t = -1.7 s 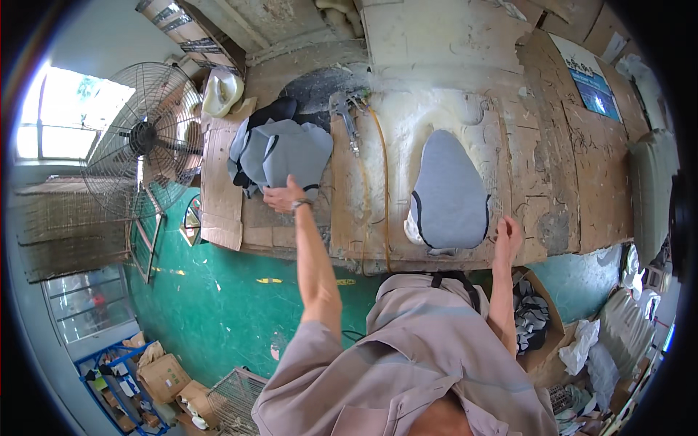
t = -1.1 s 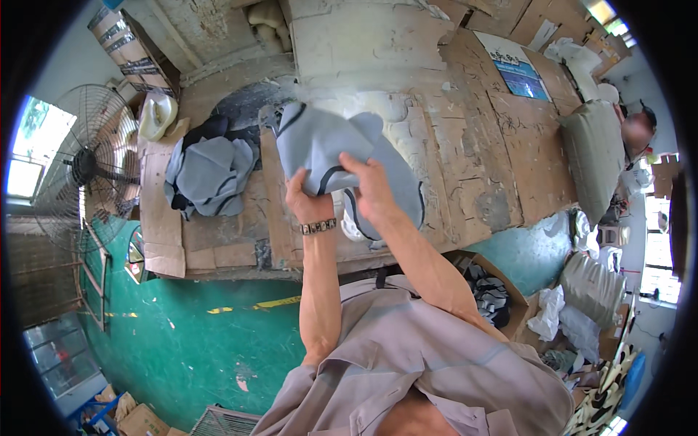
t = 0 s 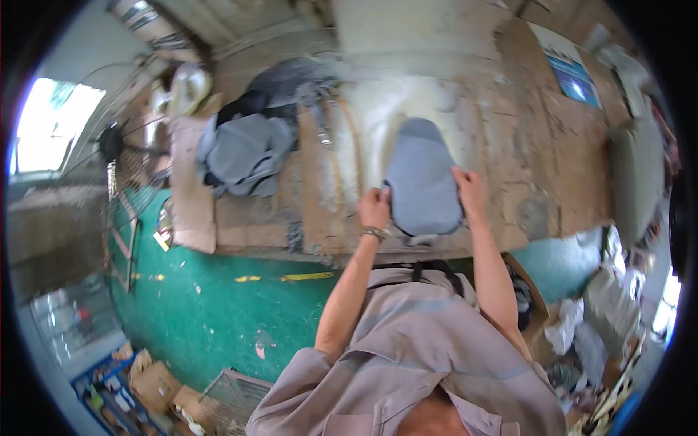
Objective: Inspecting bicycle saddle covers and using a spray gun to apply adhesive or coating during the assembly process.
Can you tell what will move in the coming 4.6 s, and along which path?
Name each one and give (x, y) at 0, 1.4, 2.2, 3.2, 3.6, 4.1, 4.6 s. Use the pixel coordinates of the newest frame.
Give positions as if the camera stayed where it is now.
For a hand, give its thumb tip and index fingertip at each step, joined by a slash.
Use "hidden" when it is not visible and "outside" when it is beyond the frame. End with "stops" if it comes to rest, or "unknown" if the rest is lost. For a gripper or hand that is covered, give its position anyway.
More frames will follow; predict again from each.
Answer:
gray saddle cover with black trim: (422, 185) (436, 204) hidden hidden hidden hidden hidden
gray saddle cover with black trim: (244, 150) (378, 134) (441, 190) (428, 184) (428, 184) (428, 184) hidden
gray saddle cover with black trim: hidden (252, 152) (252, 152) (252, 152) (262, 150) (365, 153) (433, 216)
left hand: (390, 187)/(385, 195) (343, 153)/(347, 133) (380, 205)/(381, 208) (238, 181)/(225, 189) (253, 173)/(249, 177) (353, 166)/(349, 145) (384, 235)/(389, 222)
right hand: (458, 168)/(463, 181) (400, 118)/(391, 123) (468, 205)/(465, 211) (408, 177)/(411, 156) (412, 175)/(415, 155) (405, 140)/(397, 134) (485, 225)/(479, 225)

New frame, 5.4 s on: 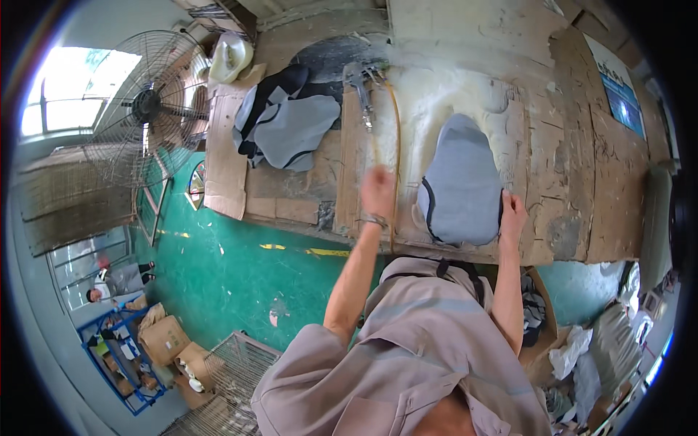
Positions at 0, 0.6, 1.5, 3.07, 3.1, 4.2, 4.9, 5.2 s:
gray saddle cover with black trim: (294, 131) (301, 140) (466, 220) (463, 174) (463, 174) (463, 174) hidden hidden
gray saddle cover with black trim: hidden hidden (286, 145) (275, 140) (280, 136) (423, 296) (467, 201) (466, 187)
left hand: (386, 174)/(378, 170) (301, 152)/(296, 148) (415, 248)/(421, 239) (288, 166)/(292, 183) (290, 162)/(295, 178) (387, 255)/(388, 241) (485, 161)/(473, 153) (483, 126)/(471, 124)
right hand: (509, 193)/(506, 197) (457, 250)/(453, 244) (513, 243)/(504, 236) (437, 208)/(435, 188) (440, 208)/(437, 188) (422, 290)/(417, 270) (497, 224)/(494, 236) (506, 181)/(496, 199)

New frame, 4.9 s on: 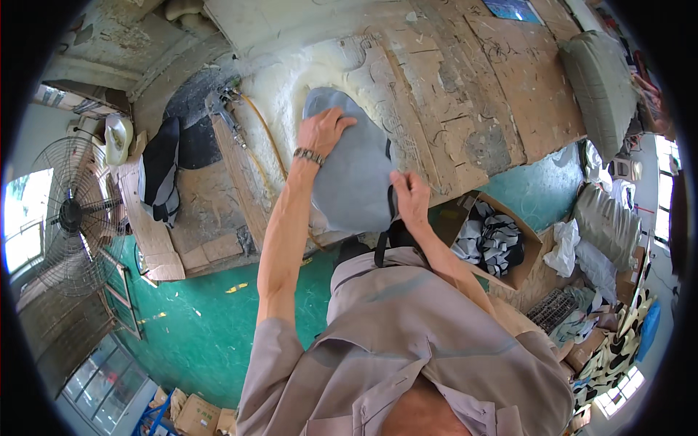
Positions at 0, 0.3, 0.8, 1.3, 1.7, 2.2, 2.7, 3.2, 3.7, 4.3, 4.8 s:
gray saddle cover with black trim: (351, 166) (351, 152) (345, 140) (342, 142) (342, 142) (342, 142) hidden hidden hidden hidden hidden
gray saddle cover with black trim: (159, 161) (159, 161) (159, 161) (159, 167) (213, 137) (341, 153) (353, 167) (340, 152) (335, 161) stops
gray saddle cover with black trim: hidden hidden hidden hidden (157, 189) (157, 189) (157, 189) (157, 189) (157, 189) (183, 192) (273, 127)
left hand: (353, 119)/(339, 118) (344, 88)/(332, 91) (333, 90)/(324, 89) (172, 190)/(167, 187) (182, 141)/(182, 134) (303, 193)/(307, 178) (314, 199)/(320, 196) (302, 173)/(305, 182) (192, 196)/(177, 201) (178, 190)/(179, 186) (235, 157)/(231, 138)
right hand: (395, 172)/(401, 184) (390, 127)/(392, 149) (325, 180)/(319, 160) (326, 179)/(317, 160) (325, 178)/(320, 159) (416, 133)/(386, 125) (409, 179)/(401, 181) (396, 151)/(399, 148) (333, 159)/(329, 138) (332, 157)/(329, 137) (351, 91)/(304, 90)

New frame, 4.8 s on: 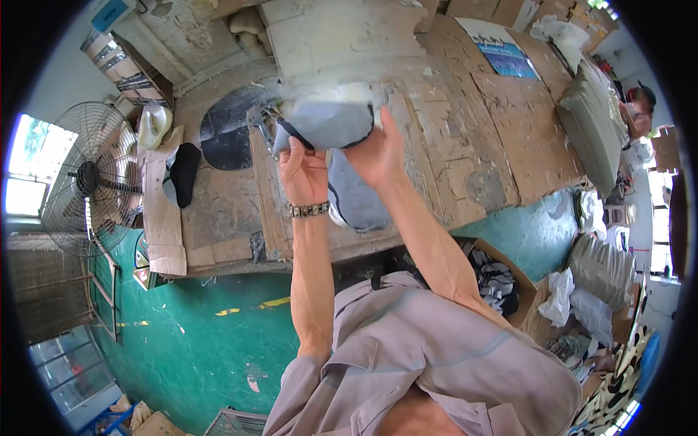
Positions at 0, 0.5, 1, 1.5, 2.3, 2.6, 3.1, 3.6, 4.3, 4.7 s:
gray saddle cover with black trim: (325, 124) (370, 195) (370, 178) (365, 173) (369, 172) (369, 172) (369, 172) hidden hidden hidden
gray saddle cover with black trim: (181, 174) (181, 174) (181, 174) (181, 174) (181, 176) (175, 172) (285, 108) (371, 192) (365, 171) (363, 171)
left hand: (290, 140)/(290, 126) (329, 220)/(336, 219) (323, 187)/(325, 192) (321, 186)/(321, 191) (164, 200)/(174, 193) (161, 196)/(164, 187) (250, 136)/(254, 116) (325, 229)/(339, 215) (325, 183)/(325, 193) (324, 191)/(324, 200)
right hand: (385, 108)/(350, 104) (417, 196)/(406, 199) (411, 187)/(409, 190) (381, 182)/(382, 168) (355, 189)/(350, 174) (354, 191)/(348, 175) (348, 178)/(346, 163) (415, 194)/(404, 195) (399, 164)/(400, 172) (373, 220)/(369, 188)

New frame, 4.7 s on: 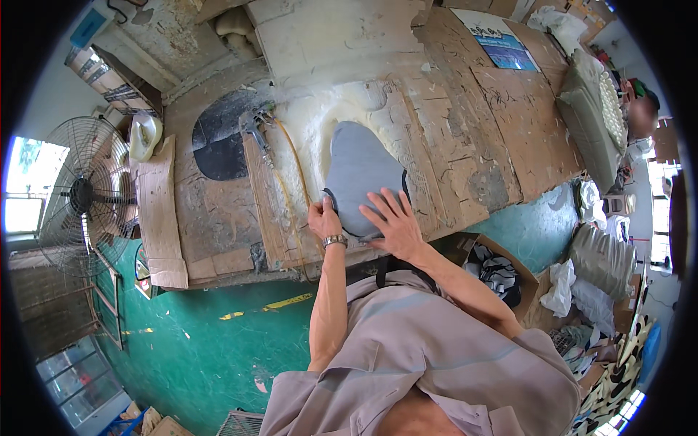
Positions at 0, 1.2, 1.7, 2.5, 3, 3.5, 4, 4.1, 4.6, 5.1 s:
metal spray gun with orange hose: (256, 132) (252, 125) (234, 140) (543, 298) (531, 325) (497, 350) (529, 385) (525, 397) (509, 416) outside
left hand: (324, 198)/(325, 206) (272, 144)/(271, 151) (250, 170)/(264, 175) (404, 249)/(408, 217) (358, 209)/(367, 168) (351, 212)/(357, 167) (365, 240)/(356, 199) (362, 267)/(349, 248) (331, 354)/(334, 355) (321, 300)/(321, 297)
right hand: (377, 230)/(372, 198) (381, 230)/(360, 195) (380, 231)/(361, 196) (532, 302)/(540, 283) (527, 335)/(537, 310) (504, 366)/(528, 337) (515, 394)/(532, 365) (511, 401)/(528, 374) (502, 417)/(524, 387) outside/(474, 420)

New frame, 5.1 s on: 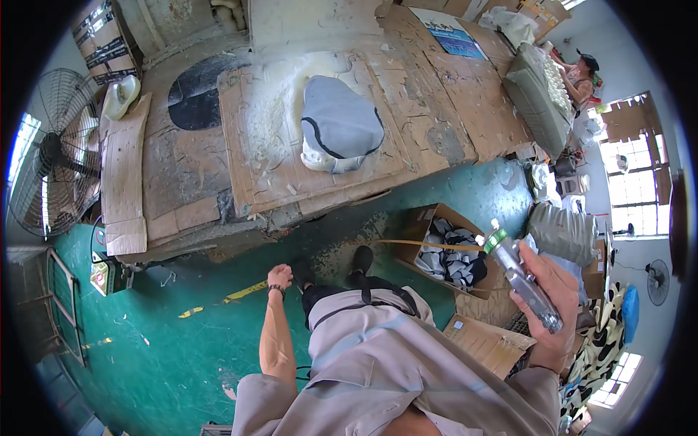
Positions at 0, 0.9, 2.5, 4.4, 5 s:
metal spray gun with orange hose: (521, 279) (459, 263) (509, 233) (515, 224) (507, 223)
left hand: (288, 267)/(287, 265) (268, 311)/(271, 310) (290, 272)/(289, 270) (285, 283)/(285, 282) (288, 288)/(289, 286)
right hand: (511, 302)/(523, 245) (445, 273)/(461, 237) (502, 238)/(510, 208) (505, 233)/(500, 219) (498, 231)/(497, 213)

